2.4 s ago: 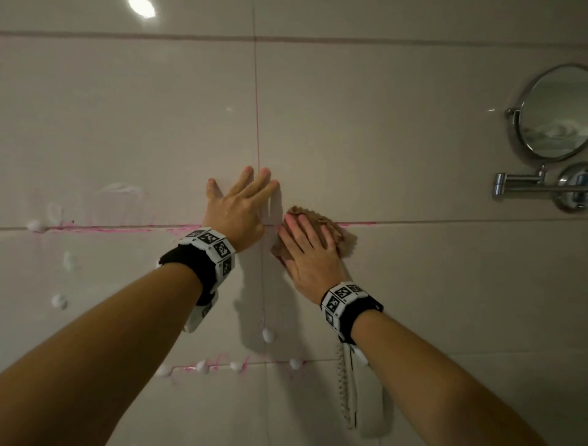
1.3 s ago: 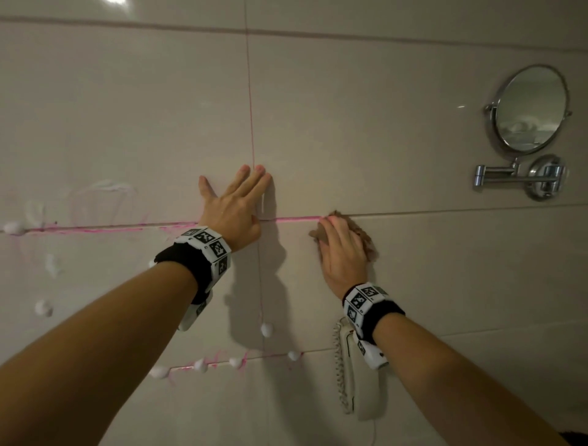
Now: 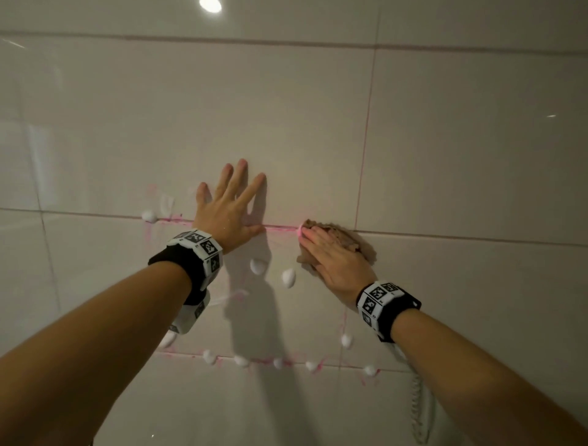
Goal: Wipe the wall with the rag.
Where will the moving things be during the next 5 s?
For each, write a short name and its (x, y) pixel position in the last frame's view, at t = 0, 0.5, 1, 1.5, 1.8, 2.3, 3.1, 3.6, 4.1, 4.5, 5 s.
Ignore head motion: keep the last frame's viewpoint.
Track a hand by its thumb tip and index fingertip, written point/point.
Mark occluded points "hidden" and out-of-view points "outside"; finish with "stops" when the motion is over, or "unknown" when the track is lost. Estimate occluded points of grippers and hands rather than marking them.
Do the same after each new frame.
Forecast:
brown cleaning rag: (333, 242) (335, 212) (315, 184) (318, 191) (254, 182) (276, 171) (214, 158) (181, 262) (176, 222) (156, 232) (183, 225)
left hand: (265, 228)/(260, 172) (274, 224)/(263, 164) (228, 202)/(220, 152) (204, 196)/(213, 160) (176, 197)/(193, 160) (164, 208)/(161, 152) (112, 219)/(112, 171) (90, 235)/(101, 188) (80, 235)/(100, 188) (77, 237)/(99, 189) (86, 237)/(100, 189)
right hand: (313, 258)/(304, 233) (308, 229)/(312, 197) (287, 194)/(307, 159) (294, 192)/(320, 163) (230, 194)/(243, 160) (252, 184)/(264, 148) (193, 176)/(199, 136) (166, 282)/(153, 252) (156, 241)/(150, 209) (141, 249)/(126, 223) (173, 244)/(154, 224)

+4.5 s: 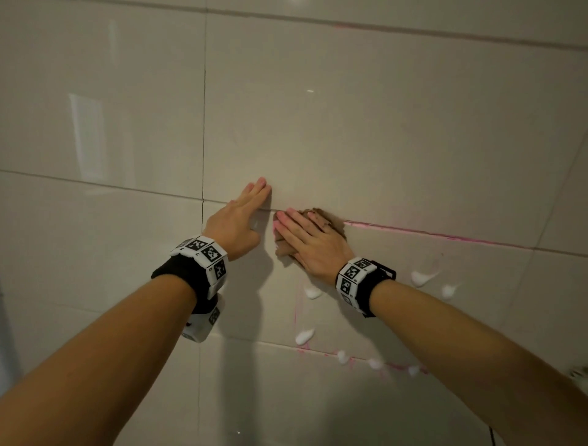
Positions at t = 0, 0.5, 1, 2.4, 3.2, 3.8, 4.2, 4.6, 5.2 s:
brown cleaning rag: (310, 230) (341, 225) (406, 237) (419, 319) (384, 310) (382, 277) (346, 223) (331, 306) (309, 258)
left hand: (244, 230)/(266, 182) (252, 231)/(266, 183) (314, 247)/(325, 194) (371, 283)/(391, 231) (303, 308)/(332, 262) (294, 296)/(309, 250) (265, 292)/(270, 245) (257, 304)/(273, 260) (249, 303)/(255, 257)
right hand: (293, 246)/(281, 218) (328, 244)/(312, 222) (392, 253)/(375, 232) (410, 333)/(400, 303) (378, 322)/(361, 301) (367, 292)/(359, 264) (325, 238)/(324, 207) (324, 319)/(306, 299) (293, 273)/(282, 244)

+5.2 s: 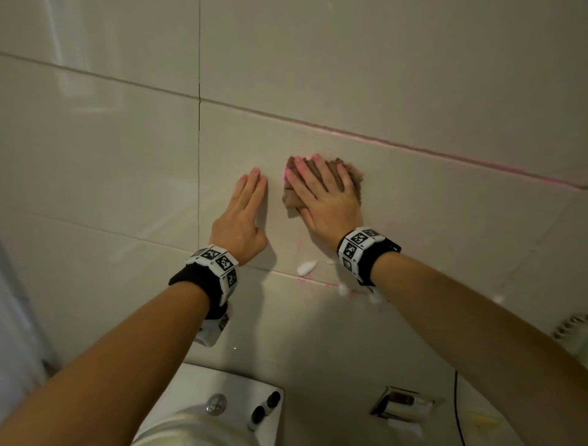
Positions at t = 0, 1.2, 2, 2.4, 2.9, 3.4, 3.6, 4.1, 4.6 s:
brown cleaning rag: (321, 183) (309, 265) (338, 278) (294, 268) (303, 269) (359, 282) (386, 290) (443, 302) (516, 269)
left hand: (251, 227)/(261, 178) (260, 242)/(277, 195) (248, 254)/(275, 212) (237, 259)/(264, 214) (240, 261)/(264, 217) (279, 279)/(302, 236) (301, 284)/(327, 243) (350, 294)/(383, 253) (378, 299)/(414, 255)
right hand: (301, 200)/(292, 165) (291, 284)/(280, 268) (320, 291)/(309, 275) (276, 283)/(268, 263) (286, 283)/(278, 265) (342, 295)/(331, 280) (368, 302)/(356, 286) (427, 317)/(412, 299) (487, 278)/(486, 254)

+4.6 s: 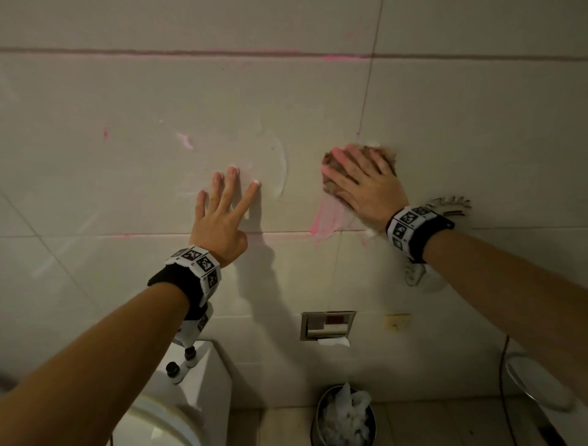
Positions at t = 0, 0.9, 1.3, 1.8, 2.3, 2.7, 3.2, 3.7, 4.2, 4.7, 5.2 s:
brown cleaning rag: (357, 168) (360, 158) (354, 187) (370, 226) (323, 235) (304, 239) (301, 241) (366, 246) (324, 249) (273, 252) (254, 277)
left hand: (234, 235)/(251, 180) (278, 217)/(279, 165) (278, 213)/(285, 166) (268, 221)/(289, 172) (250, 223)/(273, 176) (234, 221)/(256, 176) (229, 229)/(245, 183) (261, 232)/(273, 184) (242, 231)/(259, 185) (212, 236)/(224, 192) (207, 258)/(203, 211)
right hand: (336, 185)/(326, 161) (329, 167)/(335, 134) (328, 199)/(330, 168) (365, 217)/(398, 215) (325, 225)/(360, 236) (300, 232)/(335, 234) (310, 235)/(333, 233) (386, 235)/(396, 228) (332, 242)/(345, 231) (276, 245)/(287, 232) (263, 257)/(260, 248)

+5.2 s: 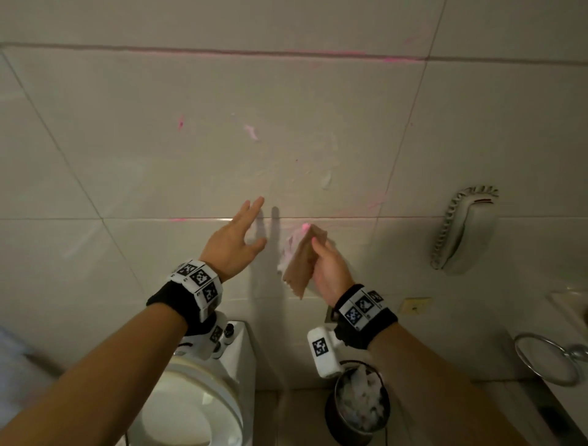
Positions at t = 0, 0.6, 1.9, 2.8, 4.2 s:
brown cleaning rag: (301, 257) (327, 278) (333, 275) (347, 261) (331, 263)
left hand: (265, 239)/(262, 196) (313, 260)/(311, 267) (325, 248)/(330, 251) (333, 248)/(333, 244) (278, 215)/(284, 218)
right hand: (312, 239)/(305, 232) (354, 251)/(329, 255) (332, 296)/(330, 265) (362, 239)/(351, 251) (361, 249)/(353, 242)

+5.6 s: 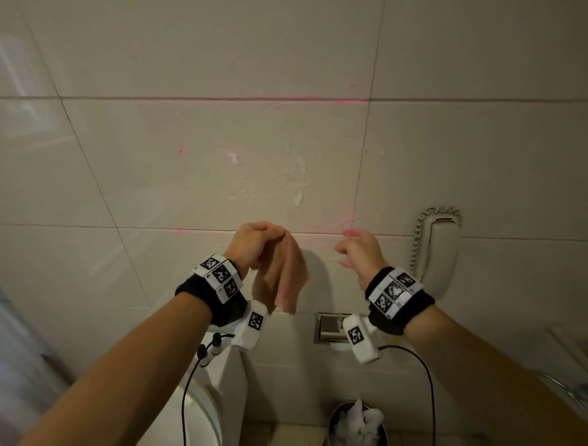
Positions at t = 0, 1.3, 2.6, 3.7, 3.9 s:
brown cleaning rag: (281, 272) (348, 254) (387, 244) (387, 234) (389, 236)
left hand: (283, 231)/(284, 235) (345, 221)/(349, 224) (327, 216)/(338, 183) (291, 218)/(311, 183) (287, 218)/(308, 185)
right hand: (339, 247)/(339, 233) (365, 242)/(359, 247) (408, 230)/(392, 229) (384, 223)/(397, 234) (389, 227)/(405, 241)

